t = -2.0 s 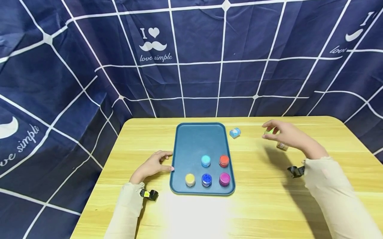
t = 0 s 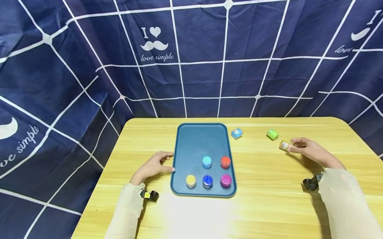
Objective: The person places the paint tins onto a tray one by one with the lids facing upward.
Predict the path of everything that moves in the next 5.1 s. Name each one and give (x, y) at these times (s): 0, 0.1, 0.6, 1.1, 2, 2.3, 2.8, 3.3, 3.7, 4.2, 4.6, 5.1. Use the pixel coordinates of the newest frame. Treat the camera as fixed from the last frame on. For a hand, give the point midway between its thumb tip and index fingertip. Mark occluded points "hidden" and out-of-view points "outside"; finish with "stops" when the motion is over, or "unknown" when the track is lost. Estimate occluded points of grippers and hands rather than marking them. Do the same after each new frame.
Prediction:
yellow paint tin: (285, 145) (285, 145) (285, 145) (285, 145) (272, 135) (264, 135) (243, 138) (216, 142) (206, 145) (199, 149) (195, 152) (192, 158)
right hand: (297, 145) (297, 146) (296, 146) (295, 148) (282, 137) (274, 135) (252, 138) (226, 144) (215, 146) (206, 150) (202, 153) (197, 157)

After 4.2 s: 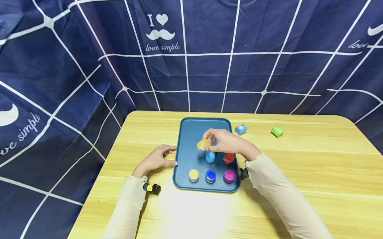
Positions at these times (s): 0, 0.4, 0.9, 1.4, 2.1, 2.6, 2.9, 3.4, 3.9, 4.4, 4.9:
yellow paint tin: (203, 144) (199, 147) (196, 153) stops
right hand: (211, 145) (206, 148) (202, 153) (200, 154) (203, 153) (216, 140) (232, 129) (260, 117) (277, 116) (282, 122) (284, 128)

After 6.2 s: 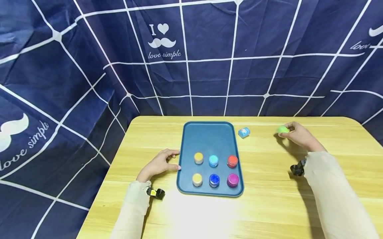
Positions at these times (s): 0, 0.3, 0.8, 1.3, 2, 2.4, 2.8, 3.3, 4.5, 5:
green paint tin: (283, 131) (280, 126) (271, 122) (256, 126) (237, 138) (232, 142) (232, 145) stops
right hand: (288, 131) (286, 127) (277, 124) (263, 128) (243, 140) (239, 145) (238, 147) (238, 146) (250, 130) (252, 132)

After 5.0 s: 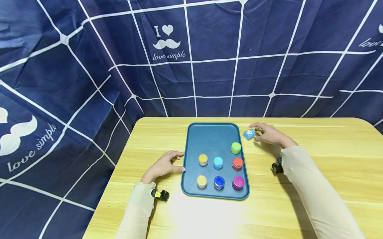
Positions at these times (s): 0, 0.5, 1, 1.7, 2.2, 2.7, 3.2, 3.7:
light blue paint tin: (250, 134) (249, 134) (250, 135) (249, 131) (236, 132) (224, 138) (221, 141) (218, 144)
right hand: (258, 133) (257, 134) (258, 137) (257, 133) (245, 134) (233, 138) (228, 142) (226, 144)

